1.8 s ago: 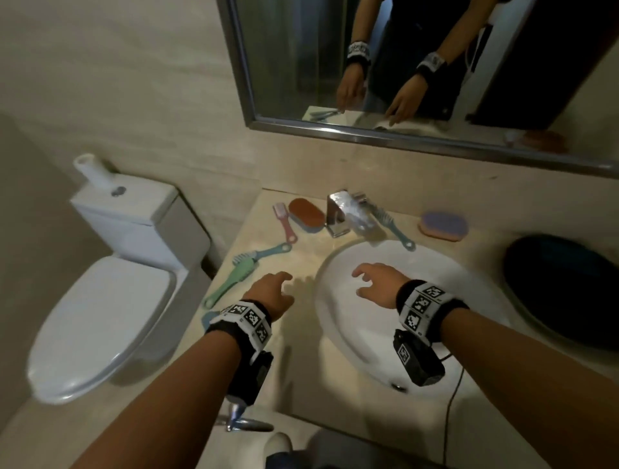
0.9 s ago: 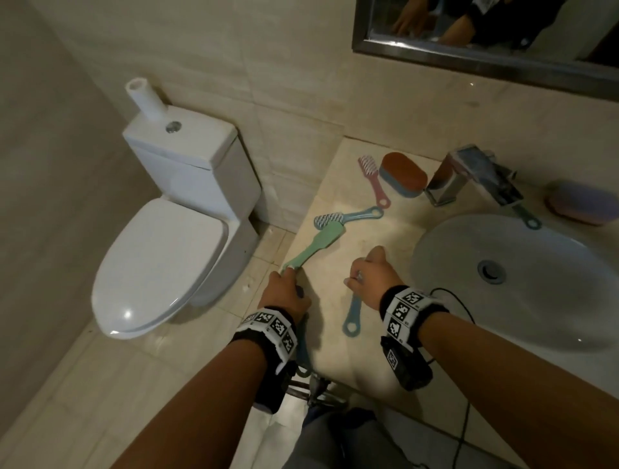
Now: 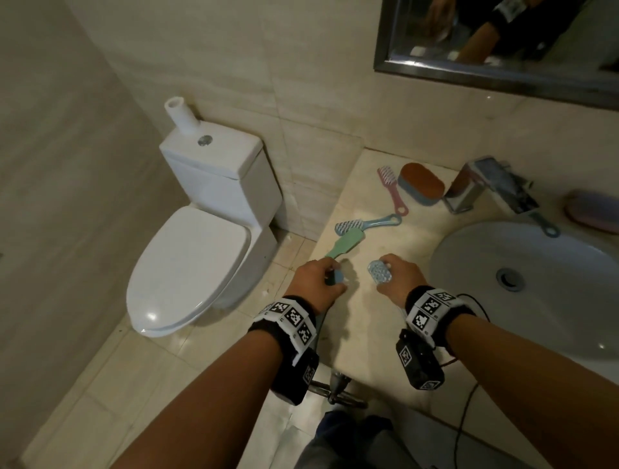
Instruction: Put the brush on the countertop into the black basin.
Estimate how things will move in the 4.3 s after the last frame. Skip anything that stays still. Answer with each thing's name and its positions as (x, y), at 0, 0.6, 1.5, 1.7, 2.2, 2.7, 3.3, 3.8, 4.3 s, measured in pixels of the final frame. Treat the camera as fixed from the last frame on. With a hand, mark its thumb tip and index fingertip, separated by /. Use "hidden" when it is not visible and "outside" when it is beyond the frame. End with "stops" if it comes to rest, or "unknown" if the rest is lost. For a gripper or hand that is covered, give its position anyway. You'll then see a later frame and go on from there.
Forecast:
blue handled brush: (331, 285) (523, 293) outside outside outside outside outside outside outside
blue handled brush: (383, 277) (612, 302) outside outside outside outside outside stops
left hand: (346, 285)/(340, 269) (569, 276)/(569, 261) outside outside outside outside outside outside outside
right hand: (379, 285)/(381, 266) (598, 277)/(610, 248) outside outside outside outside outside outside outside

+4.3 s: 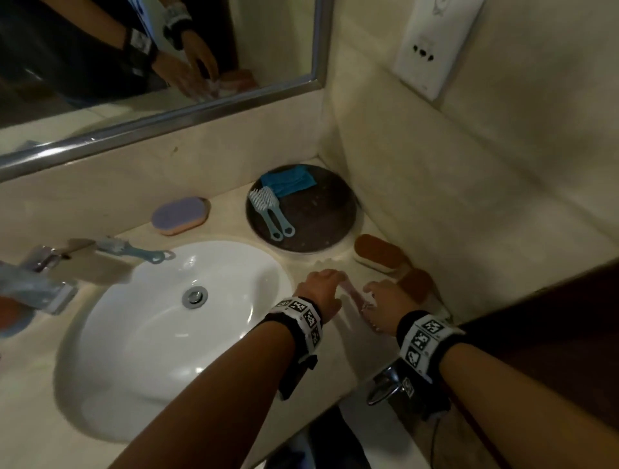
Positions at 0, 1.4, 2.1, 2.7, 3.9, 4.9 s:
pink handled brush: (356, 295) (289, 234) (298, 203) (295, 206) stops
left hand: (338, 300)/(345, 274) (281, 264)/(280, 254) (297, 228)/(293, 208) (296, 224)/(291, 208) (0, 401)/outside outside
right hand: (365, 307)/(365, 290) (296, 225)/(300, 211) (292, 205)/(293, 193) (293, 205)/(293, 195) (82, 329)/(73, 303) outside

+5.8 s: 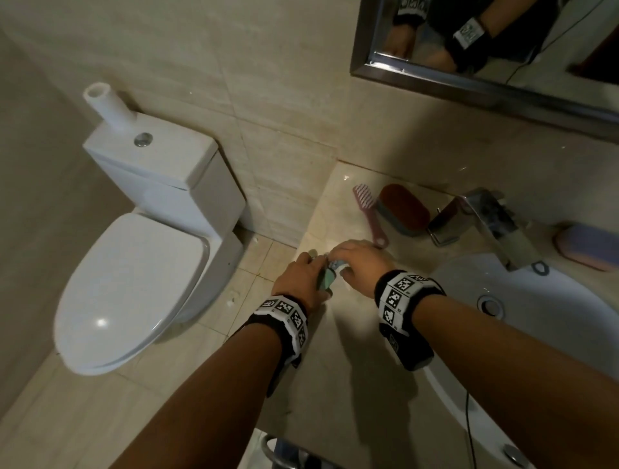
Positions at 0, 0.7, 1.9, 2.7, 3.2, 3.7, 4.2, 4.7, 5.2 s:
green handled brush: (326, 278) (317, 278) (378, 301) outside outside outside outside outside outside
blue handled brush: (339, 265) (329, 266) (436, 251) outside outside outside outside outside outside
left hand: (331, 293)/(325, 258) (321, 283)/(320, 258) (389, 265)/(387, 237) outside outside outside outside outside outside
right hand: (343, 266)/(325, 254) (330, 267)/(324, 254) (425, 265)/(434, 242) outside outside outside outside outside outside

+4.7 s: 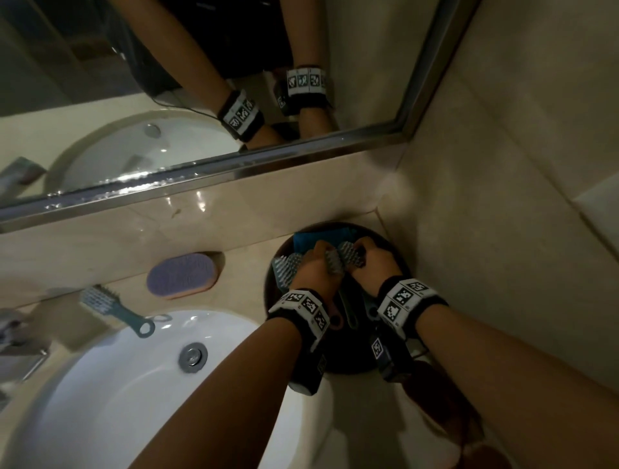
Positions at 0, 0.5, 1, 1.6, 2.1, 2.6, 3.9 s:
green handled brush: (341, 287) (338, 289) (337, 288) (333, 296) stops
blue handled brush: (358, 276) (359, 288) (355, 284) (347, 298) stops
blue handled brush: (118, 310) (118, 310) (118, 310) (118, 310) (118, 310) (118, 310) (100, 312)
left hand: (342, 267)/(333, 251) (336, 271)/(329, 246) (334, 269)/(322, 239) (236, 332)/(221, 283) (101, 447)/(86, 387) outside outside
right hand: (350, 264)/(356, 248) (351, 269)/(353, 250) (354, 279)/(354, 252) (294, 318)/(301, 263) (210, 419)/(216, 346) outside/(132, 460) (69, 366)/(74, 325)

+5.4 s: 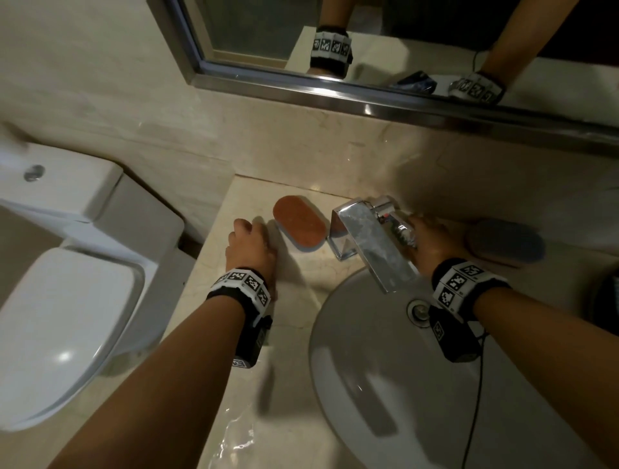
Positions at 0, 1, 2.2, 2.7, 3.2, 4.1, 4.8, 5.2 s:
pink handled brush: hidden (265, 258) (438, 363) outside outside outside outside outside
blue handled brush: (406, 235) (411, 230) (556, 354) outside outside outside outside outside
left hand: (270, 245)/(260, 225) (266, 267)/(260, 248) (461, 384)/(458, 345) outside outside outside outside outside
right hand: (407, 245)/(404, 220) (409, 235)/(416, 228) (561, 395)/(579, 341) outside outside outside outside outside

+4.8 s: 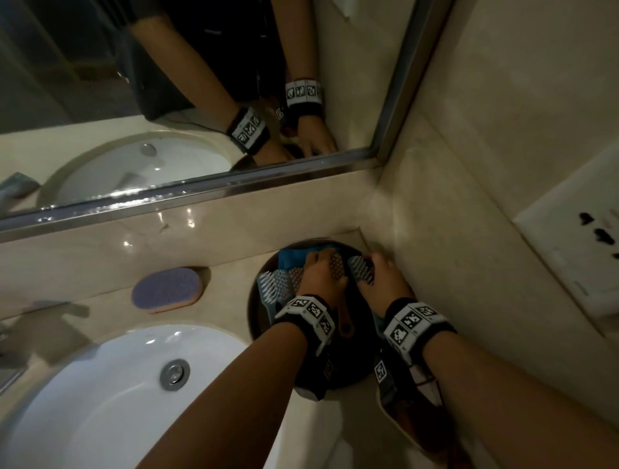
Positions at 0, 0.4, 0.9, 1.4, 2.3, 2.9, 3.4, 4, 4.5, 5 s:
pink handled brush: (341, 295) (341, 289) (346, 294) (344, 292) (352, 303) stops
blue handled brush: (364, 276) (362, 285) (368, 289) (354, 276) (366, 297) stops
orange oval scrub brush: (421, 421) (421, 421) (421, 421) (421, 421) (421, 421) (421, 421) (427, 441) (390, 447) (373, 444) (328, 410)
orange oval scrub brush: outside outside outside outside outside outside outside outside outside (395, 437)
left hand: (344, 277)/(332, 248) (341, 279)/(334, 251) (345, 277)/(340, 253) (345, 282)/(339, 264) (333, 338)/(325, 280) (384, 435)/(392, 370) (412, 451)/(439, 407) outside/(389, 413) (375, 468)/(376, 403) (335, 435)/(322, 370)
right hand: (360, 278)/(365, 258) (357, 278)/(361, 257) (361, 276)/(365, 256) (356, 279)/(355, 257) (366, 317)/(368, 281) (418, 439)/(421, 387) outside/(429, 464) outside/(427, 465) outside/(411, 454) (383, 464)/(392, 402)

